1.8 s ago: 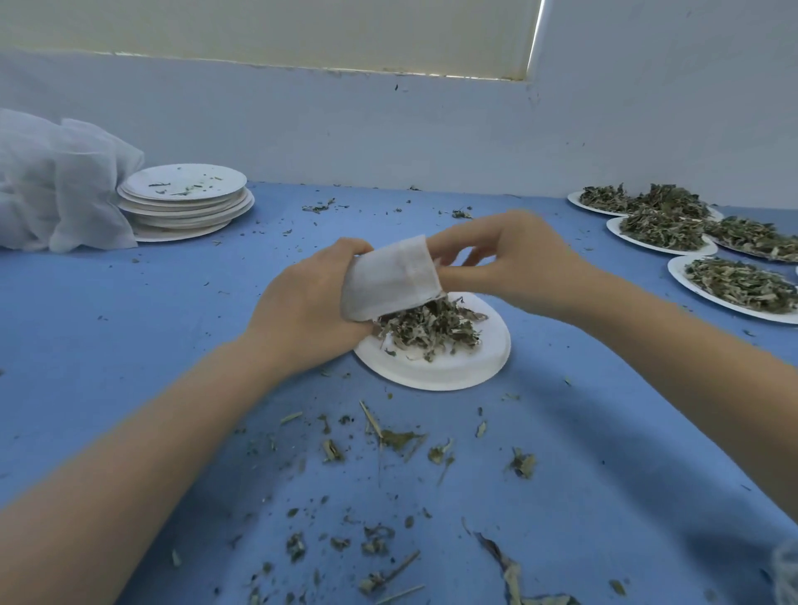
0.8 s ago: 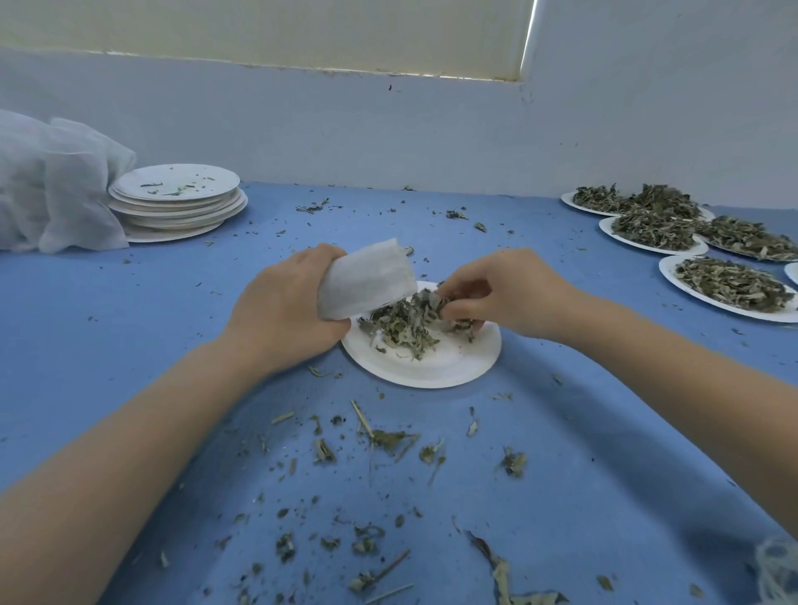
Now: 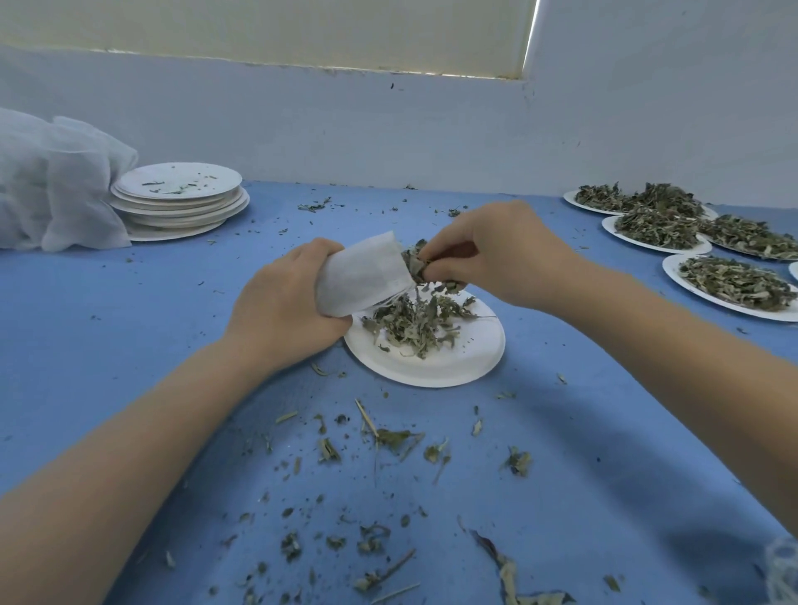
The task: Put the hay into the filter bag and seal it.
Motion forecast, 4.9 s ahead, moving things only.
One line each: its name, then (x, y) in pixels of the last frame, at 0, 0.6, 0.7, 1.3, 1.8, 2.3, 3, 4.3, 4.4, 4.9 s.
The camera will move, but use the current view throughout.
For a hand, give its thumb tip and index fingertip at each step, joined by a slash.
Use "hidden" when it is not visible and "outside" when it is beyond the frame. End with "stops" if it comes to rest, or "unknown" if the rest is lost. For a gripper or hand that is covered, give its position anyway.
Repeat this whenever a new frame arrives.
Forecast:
white filter bag: (359, 277) (372, 282) (372, 284) (363, 275) (378, 294) (358, 273) (369, 290) stops
bunch of dried hay: (424, 264) (422, 331) (422, 331) (422, 331) (422, 331) (413, 319) (427, 272) (410, 331) stops
left hand: (346, 310)/(343, 257) (373, 316)/(367, 254) (384, 313)/(377, 253) (364, 303)/(362, 245) (393, 320)/(391, 256) (358, 299)/(352, 241) (366, 319)/(370, 255) (402, 317)/(385, 262) (405, 320)/(387, 262) (388, 314)/(384, 260)
right hand: (421, 271)/(412, 260) (400, 283)/(393, 268) (391, 286)/(386, 271) (407, 280)/(393, 247) (391, 290)/(385, 312) (391, 347)/(399, 313) (414, 286)/(408, 279) (394, 301)/(359, 292) (393, 306)/(357, 301) (384, 292)/(369, 307)

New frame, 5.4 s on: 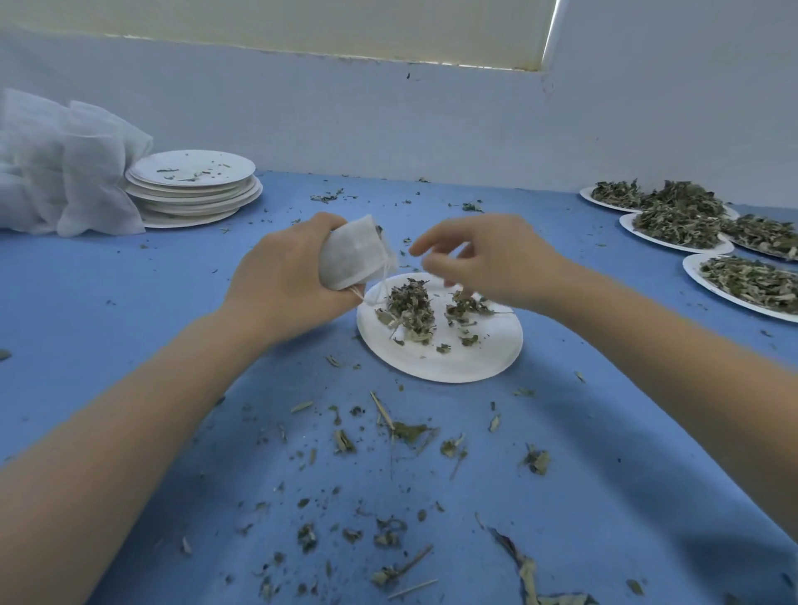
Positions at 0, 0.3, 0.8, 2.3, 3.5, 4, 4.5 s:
white filter bag: (350, 254) (350, 261) (358, 273) (371, 259) (368, 270) (368, 268) (367, 261)
bunch of dried hay: (424, 312) (411, 314) (431, 233) (435, 318) (456, 258) (451, 245) (408, 240)
left hand: (363, 281)/(348, 230) (365, 285)/(347, 241) (367, 297)/(359, 247) (390, 281)/(375, 220) (373, 290)/(364, 236) (369, 287)/(361, 235) (399, 287)/(372, 245)
right hand: (421, 254)/(404, 250) (399, 306)/(391, 299) (419, 231)/(412, 227) (417, 255)/(397, 245) (444, 259)/(430, 266) (463, 225)/(446, 236) (384, 259)/(359, 244)

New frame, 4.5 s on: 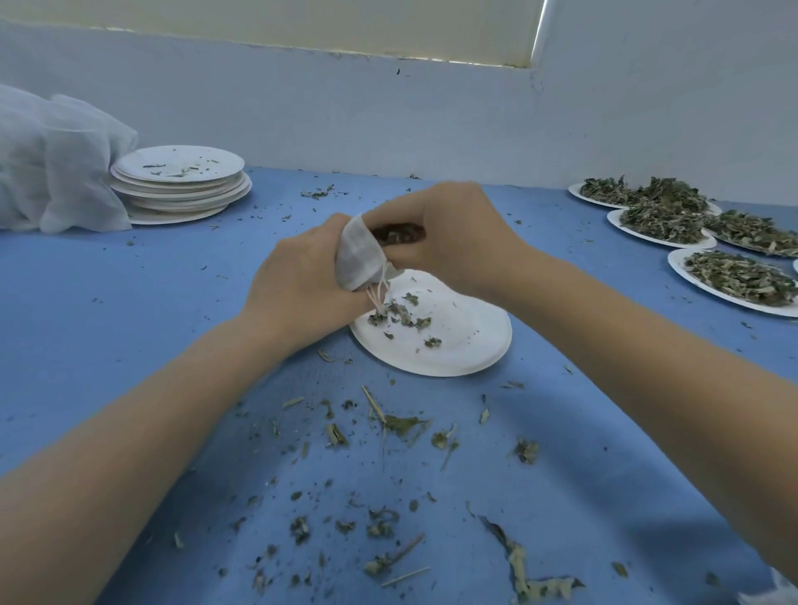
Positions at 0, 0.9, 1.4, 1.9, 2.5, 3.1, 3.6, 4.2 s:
white filter bag: (358, 256) (348, 256) (342, 253) (342, 254) (347, 263) (353, 270) (351, 265) (324, 245)
bunch of dried hay: (399, 234) (397, 315) (398, 314) (430, 329) (426, 336) (433, 298) (382, 256) hidden
left hand: (390, 281)/(363, 240) (393, 278)/(369, 229) (359, 273)/(348, 225) (356, 273)/(345, 229) (360, 280)/(353, 235) (374, 290)/(359, 241) (384, 294)/(366, 230) (343, 264)/(315, 240)
right hand: (375, 253)/(350, 239) (373, 250)/(348, 246) (420, 295)/(369, 305) (456, 305)/(400, 323) (433, 298)/(399, 309) (425, 303)/(399, 310) (377, 280)/(354, 246) (411, 381)/(464, 281)

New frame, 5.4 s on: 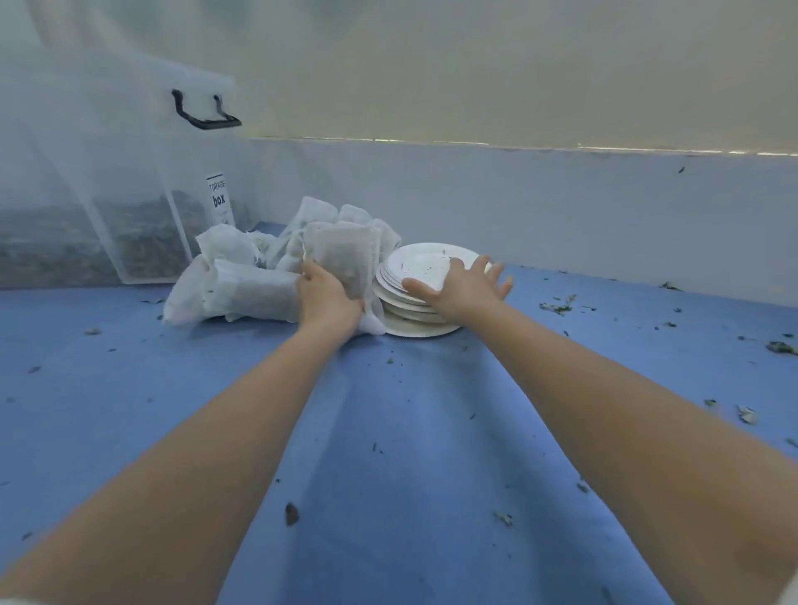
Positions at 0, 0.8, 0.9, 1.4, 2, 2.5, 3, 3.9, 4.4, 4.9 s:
white filter bag: (342, 268) (362, 292) stops
left hand: (360, 295)/(311, 266) outside outside outside outside outside outside unknown
right hand: (402, 280)/(455, 261) outside unknown

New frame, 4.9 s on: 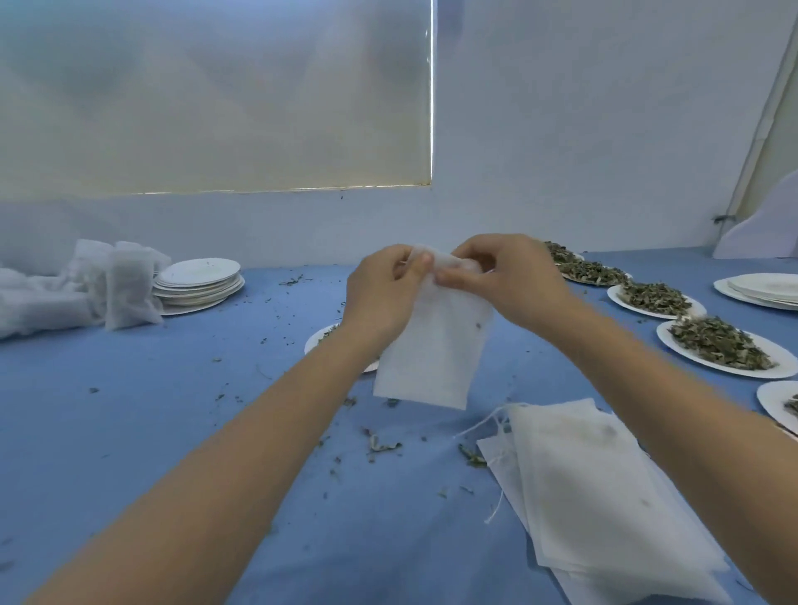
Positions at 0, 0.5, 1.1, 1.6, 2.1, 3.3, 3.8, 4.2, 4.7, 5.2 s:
white filter bag: (434, 332) (361, 332) (347, 315) (276, 300) (289, 343) (315, 361) (311, 354) (310, 354) (320, 353) (327, 355)
bunch of dried hay: (332, 336) (332, 336) (332, 336) (332, 336) (332, 336) (345, 337) (348, 327) (341, 322) (333, 323) (339, 344)
left hand: (426, 249)/(429, 271) (357, 253)/(363, 266) (344, 242)/(355, 246) (305, 296)/(296, 249) (289, 336)/(295, 297) (309, 353)/(311, 317) (306, 345)/(305, 309) (304, 352)/(302, 313) (320, 346)/(310, 312) (327, 333)/(321, 308)
right hand: (433, 275)/(444, 269) (364, 293)/(371, 275) (361, 297)/(333, 267) (325, 290)/(276, 262) (330, 297)/(326, 302) (345, 355)/(339, 332) (348, 326)/(345, 311) (333, 313)/(334, 303) (322, 331)/(314, 309) (314, 325)/(306, 326)

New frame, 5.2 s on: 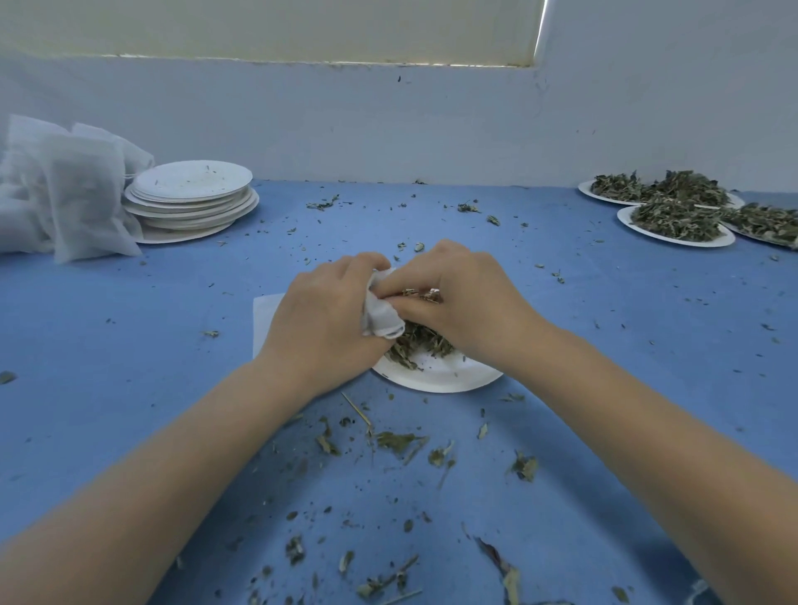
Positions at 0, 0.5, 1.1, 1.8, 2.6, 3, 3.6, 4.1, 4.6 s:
white filter bag: (369, 309) (374, 300) (378, 301) (352, 289) (361, 299) (365, 296) (367, 290) (383, 305) (351, 289)
bunch of dried hay: (420, 338) (420, 338) (420, 338) (422, 321) (418, 302) (388, 278) (420, 352) stops
left hand: (399, 315)/(384, 263) (405, 314)/(390, 245) (401, 308)/(391, 251) (365, 303)/(361, 243) (375, 324)/(367, 260) (395, 309)/(371, 262) (395, 306)/(377, 251) (400, 321)/(407, 265) (366, 312)/(357, 245)
right hand: (377, 298)/(361, 297) (390, 283)/(407, 253) (397, 298)/(393, 318) (418, 339)/(417, 293) (415, 271)/(395, 265) (390, 297)/(377, 261) (383, 309)/(374, 271) (384, 304)/(400, 336) (448, 294)/(454, 289)

